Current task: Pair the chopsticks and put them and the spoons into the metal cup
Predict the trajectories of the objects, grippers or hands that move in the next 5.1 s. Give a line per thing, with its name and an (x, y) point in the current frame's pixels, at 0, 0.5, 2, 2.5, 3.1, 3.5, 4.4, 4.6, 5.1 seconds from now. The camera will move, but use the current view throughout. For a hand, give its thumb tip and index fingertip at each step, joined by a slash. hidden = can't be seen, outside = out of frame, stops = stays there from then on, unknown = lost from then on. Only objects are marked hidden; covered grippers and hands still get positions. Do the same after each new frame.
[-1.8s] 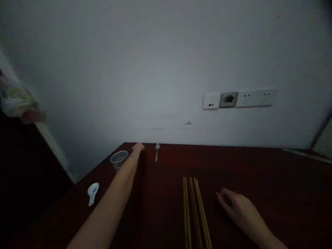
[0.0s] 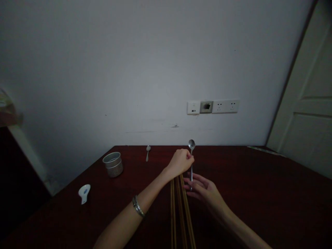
slim long-handled metal spoon: (192, 165) (191, 154) (200, 182) (197, 201) (193, 203) stops
left hand: (192, 156)/(192, 161) (188, 152)/(194, 144) (203, 173)/(200, 176) (175, 159)/(174, 164) (169, 160)/(169, 165) stops
right hand: (190, 180)/(187, 175) (194, 169)/(192, 168) (195, 154)/(194, 151) (188, 172)/(188, 170) (185, 178)/(188, 176) (185, 179)/(188, 177) (185, 182)/(188, 178) (184, 181)/(188, 178) (187, 172)/(192, 174)

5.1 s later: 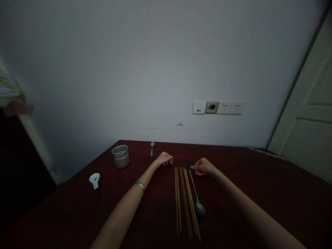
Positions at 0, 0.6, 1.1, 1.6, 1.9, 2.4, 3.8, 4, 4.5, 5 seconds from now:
wide metal tablespoon: (152, 148) (152, 148) (152, 148) (157, 144) (160, 141) (199, 152) (193, 155) (193, 159) (204, 170) (205, 176)
left hand: (173, 157)/(174, 162) (154, 146)/(153, 148) (153, 147)/(151, 148) unknown
right hand: (190, 167)/(196, 170) (206, 164)/(206, 170) (206, 163)/(207, 170) (207, 163)/(207, 170) (207, 163)/(206, 170) (207, 164)/(204, 168) (203, 157)/(201, 161) (203, 148)/(202, 154) (201, 146)/(200, 149) (200, 153)/(201, 153)

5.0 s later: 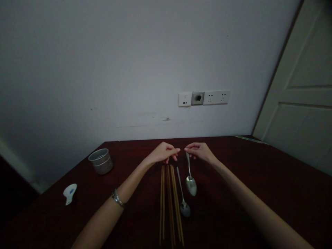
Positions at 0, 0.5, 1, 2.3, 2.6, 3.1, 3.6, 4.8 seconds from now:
wide metal tablespoon: (190, 174) (188, 183) (187, 185) (190, 190) stops
left hand: (180, 150)/(178, 157) (170, 148)/(168, 155) (170, 149)/(168, 156) (169, 150)/(168, 158) (169, 150)/(167, 158) (168, 152)/(167, 159) (166, 150)/(165, 158) (141, 162)/(139, 170)
right hand: (184, 149)/(186, 149) (181, 160)/(184, 161) (180, 163)/(182, 164) (180, 172)/(185, 171) (182, 172)/(187, 172) (181, 180)/(190, 180) (183, 168)/(193, 174) (210, 154)/(211, 161)

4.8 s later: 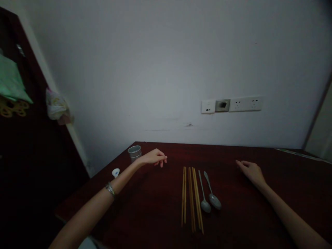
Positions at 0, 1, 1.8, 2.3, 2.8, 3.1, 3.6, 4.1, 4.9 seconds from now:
white ceramic soup spoon: (116, 174) (115, 176) (155, 167) (197, 166) (214, 173) (213, 174) (204, 164) (205, 167) (215, 181)
left hand: (167, 158)/(165, 165) (121, 176)/(115, 184) (146, 174)/(143, 180) (193, 152)/(190, 157) (219, 153)/(217, 161) (218, 155)/(216, 162) (205, 146)/(205, 153) (206, 148)/(204, 155) (184, 146)/(188, 152)
right hand: (236, 162)/(238, 170) (233, 165)/(235, 169) (230, 166)/(233, 172) (230, 165)/(235, 173) (230, 164)/(234, 172) (230, 164)/(234, 171) (210, 155)/(209, 157) (202, 159)/(202, 161) (211, 173)/(214, 176)

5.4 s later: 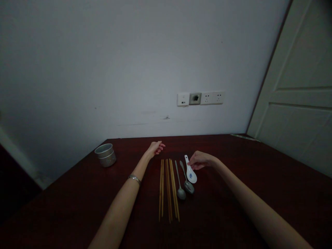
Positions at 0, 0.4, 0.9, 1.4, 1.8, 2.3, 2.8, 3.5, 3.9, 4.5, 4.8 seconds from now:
metal cup: (106, 155) (106, 155) (106, 155) (106, 155) (106, 155) (106, 155) (104, 157) (105, 156) (133, 144) (174, 143) (175, 145)
left hand: (161, 142)/(164, 147) (160, 143)/(163, 147) (159, 145)/(162, 149) (161, 140)/(163, 145) (154, 128)/(153, 123) (114, 145)/(106, 132) (102, 158)/(90, 144) (109, 153)/(95, 144) (135, 141)/(124, 133) (177, 142)/(167, 130) (177, 144)/(168, 132)
right hand: (187, 165)/(190, 166) (188, 166)/(190, 167) (188, 166)/(190, 168) (199, 146)/(200, 149) (204, 154)/(205, 149) stops

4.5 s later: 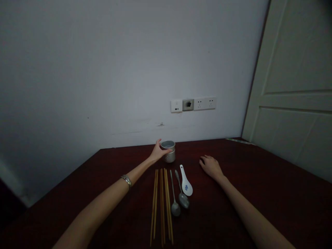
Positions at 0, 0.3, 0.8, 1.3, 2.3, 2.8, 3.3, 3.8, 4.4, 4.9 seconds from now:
pair of wooden chopsticks: (154, 204) (154, 204) (154, 204) (154, 204) (154, 204) (155, 203) (155, 194) (169, 169) (171, 160) (170, 157)
left hand: (171, 150)/(161, 138) (172, 153)/(163, 140) (171, 153)/(162, 141) (167, 155)/(157, 141) (157, 180)/(151, 184) (161, 181)/(155, 178) (161, 169)/(155, 169) (173, 145)/(169, 146) (175, 148)/(171, 146) (177, 150)/(178, 155)
right hand: (201, 161)/(201, 158) (201, 160)/(201, 158) (200, 160)/(201, 158) (200, 161)/(201, 158) (201, 161)/(201, 158) (201, 161)/(201, 158) (201, 157)/(200, 153) (173, 135)/(171, 132) stops

